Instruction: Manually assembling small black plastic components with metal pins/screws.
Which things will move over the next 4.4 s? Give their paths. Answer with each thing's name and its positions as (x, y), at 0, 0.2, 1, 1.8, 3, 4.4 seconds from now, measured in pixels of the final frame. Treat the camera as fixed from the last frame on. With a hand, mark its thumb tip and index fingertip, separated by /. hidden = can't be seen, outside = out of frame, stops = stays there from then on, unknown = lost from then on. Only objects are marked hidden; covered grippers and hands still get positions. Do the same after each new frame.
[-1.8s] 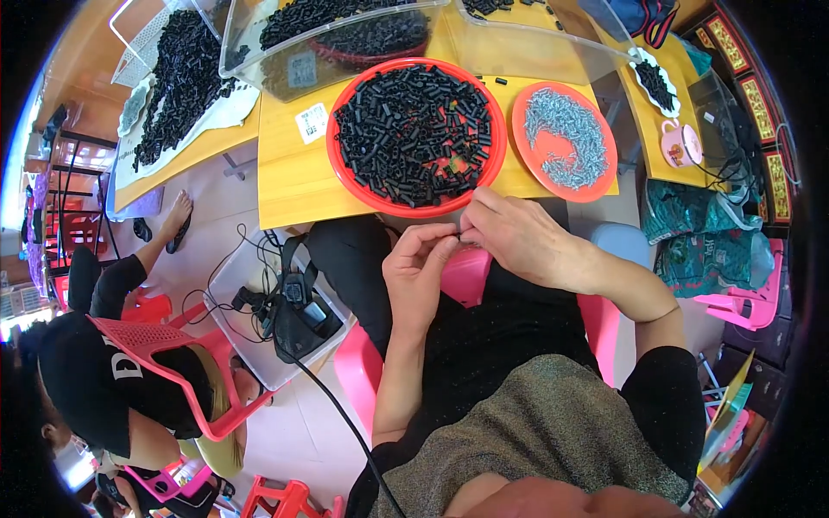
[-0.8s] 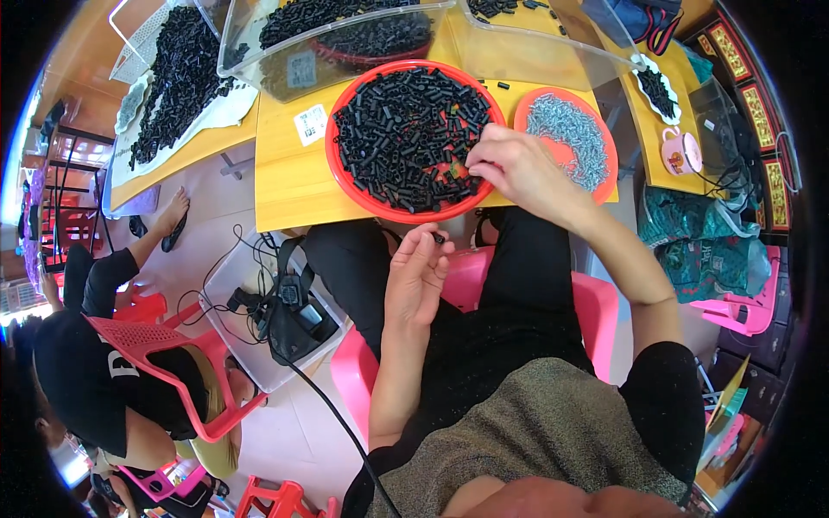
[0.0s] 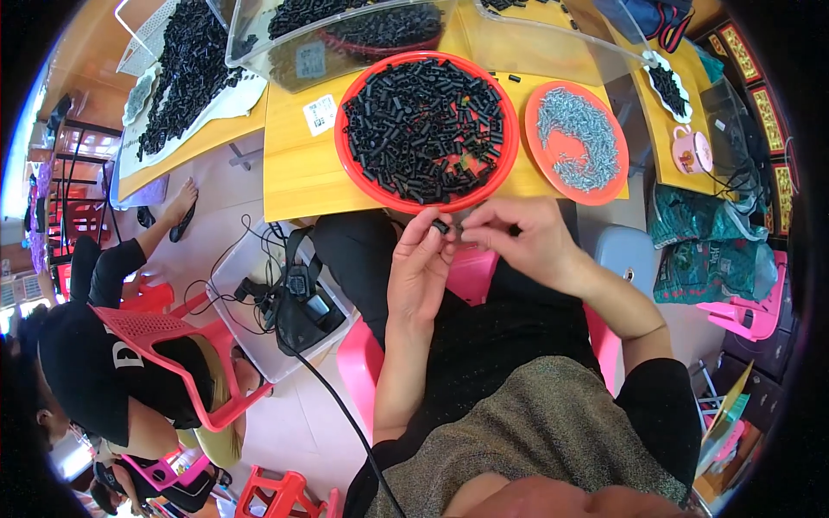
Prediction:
small black plastic clip piece: (440, 227) (445, 228) (442, 234) (454, 240) (506, 278) hidden
small black plastic mating piece: (460, 231) (454, 235) (452, 242) (464, 247) hidden hidden
left hand: (431, 234)/(432, 208) (437, 234)/(438, 209) (438, 239)/(436, 214) (453, 244)/(452, 218) (500, 271)/(509, 269) (433, 231)/(444, 221)
right hand: (475, 234)/(475, 226) (469, 244)/(469, 233) (466, 244)/(481, 222) (467, 256)/(492, 230) (514, 287)/(517, 251) (454, 70)/(464, 69)

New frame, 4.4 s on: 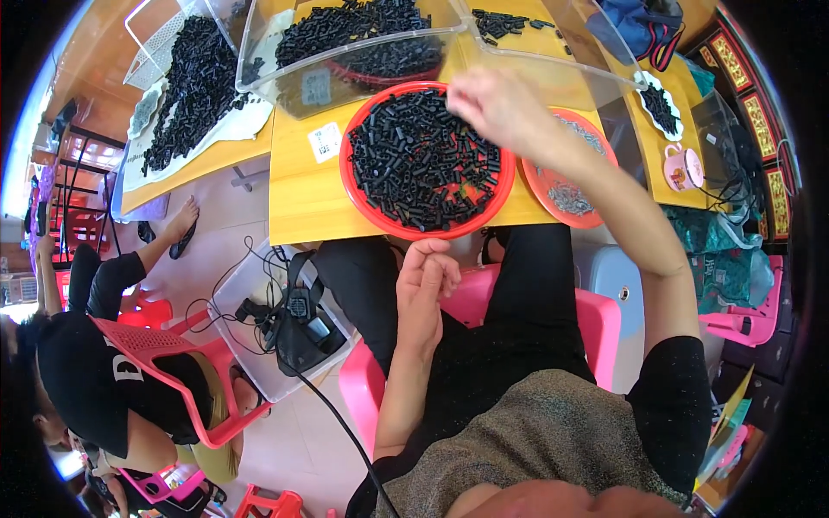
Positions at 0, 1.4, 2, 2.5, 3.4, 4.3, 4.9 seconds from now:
small black plastic clip piece: hidden (504, 242) (464, 263) hidden hidden hidden (492, 247)
small silver metal pin: hidden hidden hidden hidden (548, 223) (504, 229) (498, 235)
left hand: (435, 256)/(445, 247) (466, 269)/(469, 257) (457, 264)/(461, 245) (501, 246)/(504, 232) (541, 225)/(539, 217) (496, 230)/(502, 226) (487, 253)/(487, 236)
right hand: (455, 101)/(464, 100) (517, 240)/(514, 240) (566, 176)/(565, 176) (564, 178)/(567, 176) (554, 221)/(548, 231) (524, 234)/(518, 226) (516, 234)/(515, 230)

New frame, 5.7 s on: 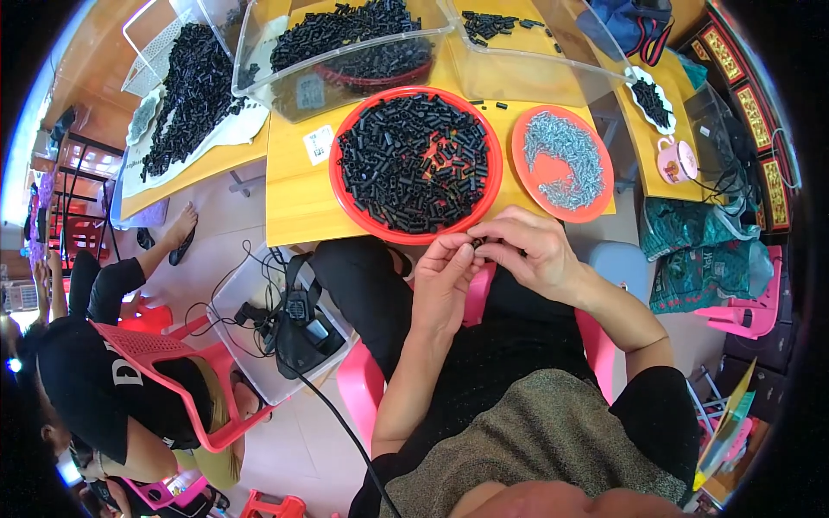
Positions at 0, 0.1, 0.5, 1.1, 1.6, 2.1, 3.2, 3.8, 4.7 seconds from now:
small black plastic clip piece: (477, 242) (471, 241) (441, 237) (442, 237) (443, 237) (440, 239) (437, 243) (436, 246) (443, 242)
small black plastic mating piece: hidden hidden hidden (442, 130) (457, 207) (453, 245) stops
left hand: (465, 246)/(465, 235) (462, 246)/(462, 233) (430, 241)/(434, 223) (430, 238)/(434, 221) (429, 240)/(433, 220) (429, 241)/(430, 221) (427, 245)/(424, 231) (426, 245)/(424, 236) (437, 245)/(432, 230)
right hand: (488, 252)/(481, 231) (486, 250)/(480, 231) (468, 185)/(465, 177) (447, 125)/(451, 128) (468, 206)/(462, 205) (463, 252)/(458, 241) (461, 255)/(466, 245) (457, 257)/(475, 250) (470, 269)/(474, 261)

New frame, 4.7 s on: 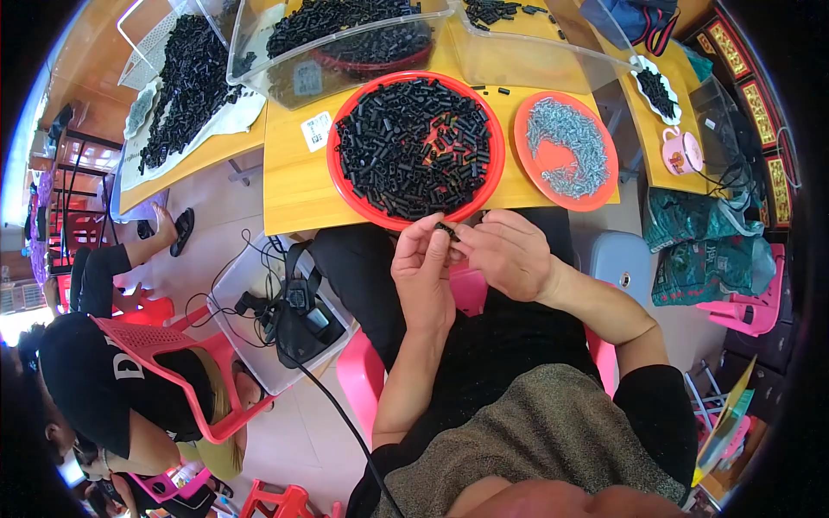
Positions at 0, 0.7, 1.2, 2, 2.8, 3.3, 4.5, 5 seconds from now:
small black plastic clip piece: (444, 229) (468, 239) (485, 259) hidden hidden hidden hidden hidden
left hand: (438, 232)/(434, 217) (466, 240)/(471, 236) (479, 252)/(492, 253) (481, 245)/(469, 214) (419, 224)/(436, 205) (418, 218)/(430, 204) (421, 217)/(427, 200) (428, 223)/(431, 210)
right hand: (472, 257)/(476, 249) (482, 261)/(474, 227) (493, 272)/(504, 237) (476, 266)/(481, 243) (401, 10)/outside (492, 28)/(492, 13) (447, 201)/(446, 189) (441, 135)/(423, 119)

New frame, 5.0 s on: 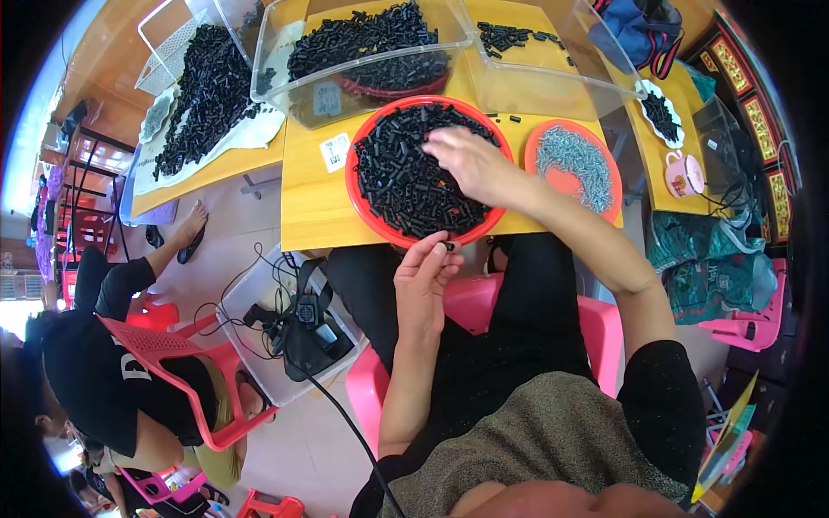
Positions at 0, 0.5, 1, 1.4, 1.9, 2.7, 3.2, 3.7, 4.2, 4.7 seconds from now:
small black plastic clip piece: (448, 246) (448, 248) (449, 248) (448, 248) hidden hidden hidden (444, 250) (429, 251) (418, 251)
right hand: (453, 161)/(437, 145) (497, 169)/(486, 165) (462, 145)/(453, 144) (464, 130)/(440, 121) (475, 119)/(450, 114) (466, 127)/(441, 121) (480, 177)/(452, 164) (508, 150)/(489, 146) (591, 161)/(592, 160) (587, 189)/(584, 184)

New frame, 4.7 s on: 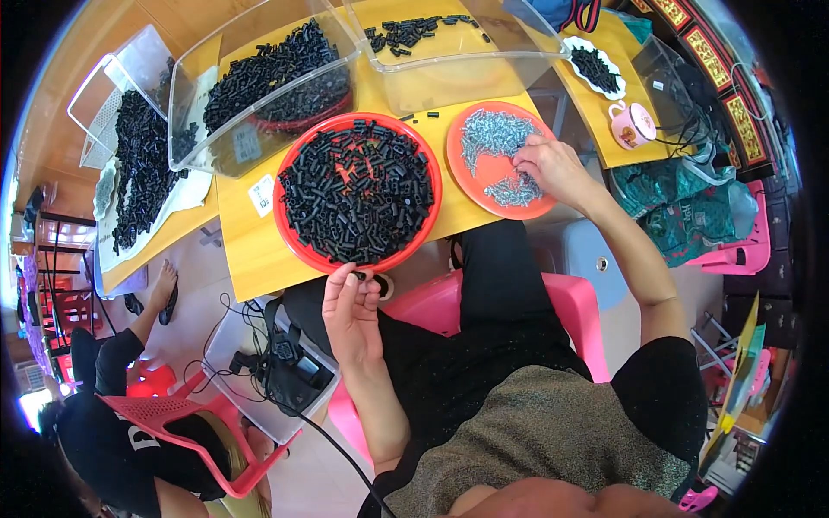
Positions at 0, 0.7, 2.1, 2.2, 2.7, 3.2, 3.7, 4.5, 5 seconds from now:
small black plastic clip piece: (359, 276) (388, 273) (379, 268) (380, 268) (382, 270) (382, 270) (380, 272) (381, 273) (372, 270)
left hand: (347, 278)/(348, 263) (375, 277)/(378, 260) (367, 275)/(371, 254) (368, 275)/(372, 254) (371, 275)/(373, 256) (369, 277)/(371, 258) (370, 277)/(372, 258) (370, 278)/(373, 259) (363, 276)/(362, 256)
right hand: (526, 166)/(523, 162) (497, 183)/(503, 181) (357, 141)/(354, 137) (356, 143)/(353, 139) (371, 144)/(349, 148) (356, 134)/(354, 132) (374, 148)/(368, 153) (334, 149)/(339, 146) (360, 197)/(363, 189)

